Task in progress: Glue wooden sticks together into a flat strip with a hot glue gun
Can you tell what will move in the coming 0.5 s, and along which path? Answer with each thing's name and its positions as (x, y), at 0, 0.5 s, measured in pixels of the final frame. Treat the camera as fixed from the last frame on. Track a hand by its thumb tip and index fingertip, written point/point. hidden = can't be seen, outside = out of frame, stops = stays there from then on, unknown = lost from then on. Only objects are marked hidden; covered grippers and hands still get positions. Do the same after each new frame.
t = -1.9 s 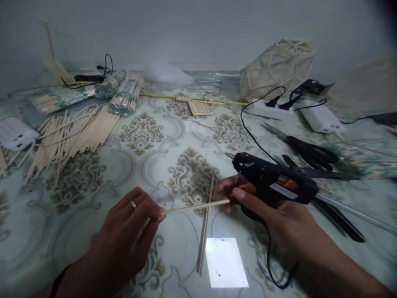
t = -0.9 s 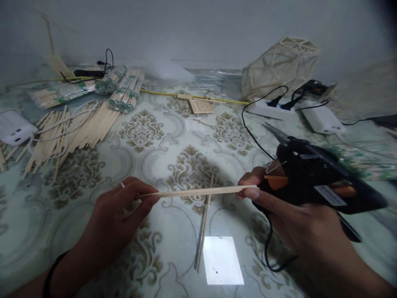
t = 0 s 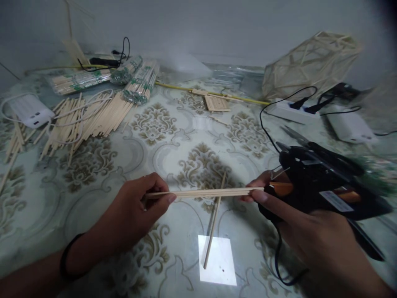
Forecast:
left hand: (170, 194)/(162, 205) (164, 195)/(170, 201)

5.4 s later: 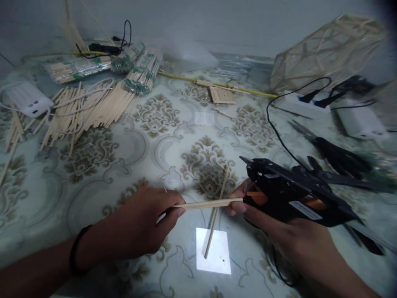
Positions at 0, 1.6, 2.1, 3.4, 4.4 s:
black hot glue gun: hidden (313, 176) (333, 170) (356, 166) (348, 171)
flat strip of wooden sticks: (202, 204) (205, 189) (212, 187) (228, 180) (223, 193)
left hand: (179, 207)/(175, 221) (182, 198)/(175, 202) (174, 191)/(182, 198) (171, 185)/(167, 192) (179, 208)/(173, 212)

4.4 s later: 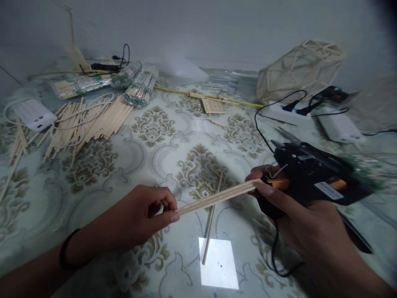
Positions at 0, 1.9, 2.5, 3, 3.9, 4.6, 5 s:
black hot glue gun: (318, 174) (342, 188) (245, 247) (247, 251) (249, 250) (252, 247) (253, 244)
flat strip of wooden sticks: (216, 198) (185, 173) (184, 182) (186, 184) (188, 185) (191, 187) (193, 189)
left hand: (176, 214)/(170, 219) (181, 217)/(180, 210) (185, 226)/(191, 212) (186, 227)/(192, 214) (188, 232)/(194, 216) (191, 238)/(199, 217) (190, 239)/(200, 221)
right hand: (253, 180)/(259, 181) (273, 179)/(275, 188) (207, 251)/(221, 250) (208, 253)/(226, 257) (210, 252)/(228, 258) (211, 248)/(224, 253) (213, 246)/(228, 252)

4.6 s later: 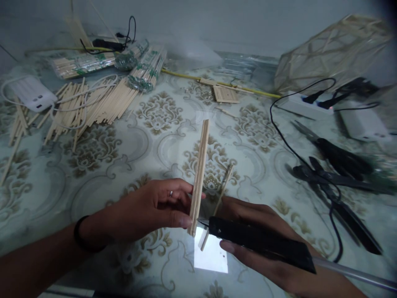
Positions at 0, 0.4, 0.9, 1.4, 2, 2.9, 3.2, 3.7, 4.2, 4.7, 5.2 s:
black hot glue gun: (261, 241) (262, 238) (266, 234) (270, 232) (275, 229) (282, 224) (286, 222) (292, 221) (295, 217) (296, 210) (295, 213)
flat strip of wooden sticks: (199, 177) (201, 179) (204, 184) (207, 188) (209, 191) (210, 198) (211, 201) (213, 205) (214, 208) stops
left hand: (197, 228)/(207, 208) (196, 230)/(207, 212) (199, 236)/(208, 220) (201, 240)/(207, 227) (200, 246)/(207, 230) (204, 254)/(207, 241) (204, 261)/(206, 240) (203, 267)/(207, 245) (209, 275)/(212, 247) (207, 275)/(215, 249) (206, 274)/(214, 247)
right hand: (217, 239)/(229, 245) (218, 237)/(233, 244) (219, 232)/(231, 238) (220, 229)/(220, 226) (223, 223)/(234, 229) (229, 219)/(240, 228) (230, 216)/(238, 224) (234, 211)/(238, 220) (235, 206)/(252, 224) (235, 202)/(259, 223) (234, 206)/(254, 223)

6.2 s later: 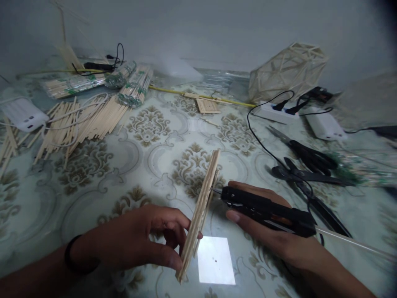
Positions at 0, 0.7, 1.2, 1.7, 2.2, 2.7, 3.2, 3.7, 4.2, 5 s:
black hot glue gun: (268, 209) (271, 205) (276, 203) (279, 201) (282, 197) (286, 195) (289, 194) (290, 193) (267, 190) (262, 169)
flat strip of wooden sticks: (200, 215) (200, 218) (200, 220) (201, 221) (202, 223) (202, 224) (203, 226) (204, 227) (202, 224) (171, 172)
left hand: (192, 281)/(201, 251) (197, 285)/(199, 255) (193, 286)/(195, 259) (194, 288)/(197, 260) (193, 287)/(199, 263) (190, 288)/(199, 262) (196, 292)/(199, 265) (197, 293)/(198, 263) (191, 285)/(197, 262) (178, 220)/(171, 197)
right hand: (222, 204)/(240, 226) (223, 202)/(236, 217) (224, 199)/(244, 216) (226, 195)/(246, 212) (227, 194)/(232, 200) (232, 191)/(232, 195) (235, 185)/(238, 187) (235, 185)/(238, 187) (226, 187)/(240, 194) (200, 192)/(209, 199)

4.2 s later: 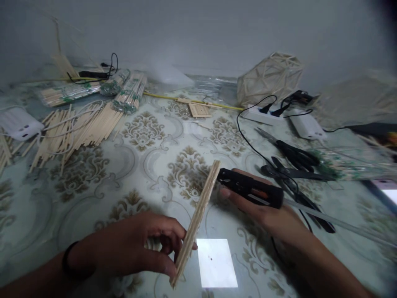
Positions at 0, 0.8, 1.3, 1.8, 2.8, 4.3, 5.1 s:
black hot glue gun: (251, 188) (248, 169) (248, 169) (248, 169) (248, 169) (248, 169) hidden
flat strip of wooden sticks: (196, 223) (166, 175) (168, 174) (180, 171) (184, 176) (186, 182) (205, 204)
single wooden stick: hidden (198, 210) (202, 189) (196, 184) (192, 184) (190, 184) (209, 208)
left hand: (187, 282)/(192, 260) (173, 221)/(167, 200) (169, 213)/(167, 208) (172, 211)/(173, 212) (174, 215)/(176, 213) (174, 217)/(177, 217) (176, 235)/(181, 245)
right hand: (218, 187)/(232, 193) (195, 194)/(204, 200) (189, 184)/(198, 190) (191, 180)/(199, 185) (191, 177)/(196, 184) (189, 175)/(195, 186) (250, 169)/(240, 144)

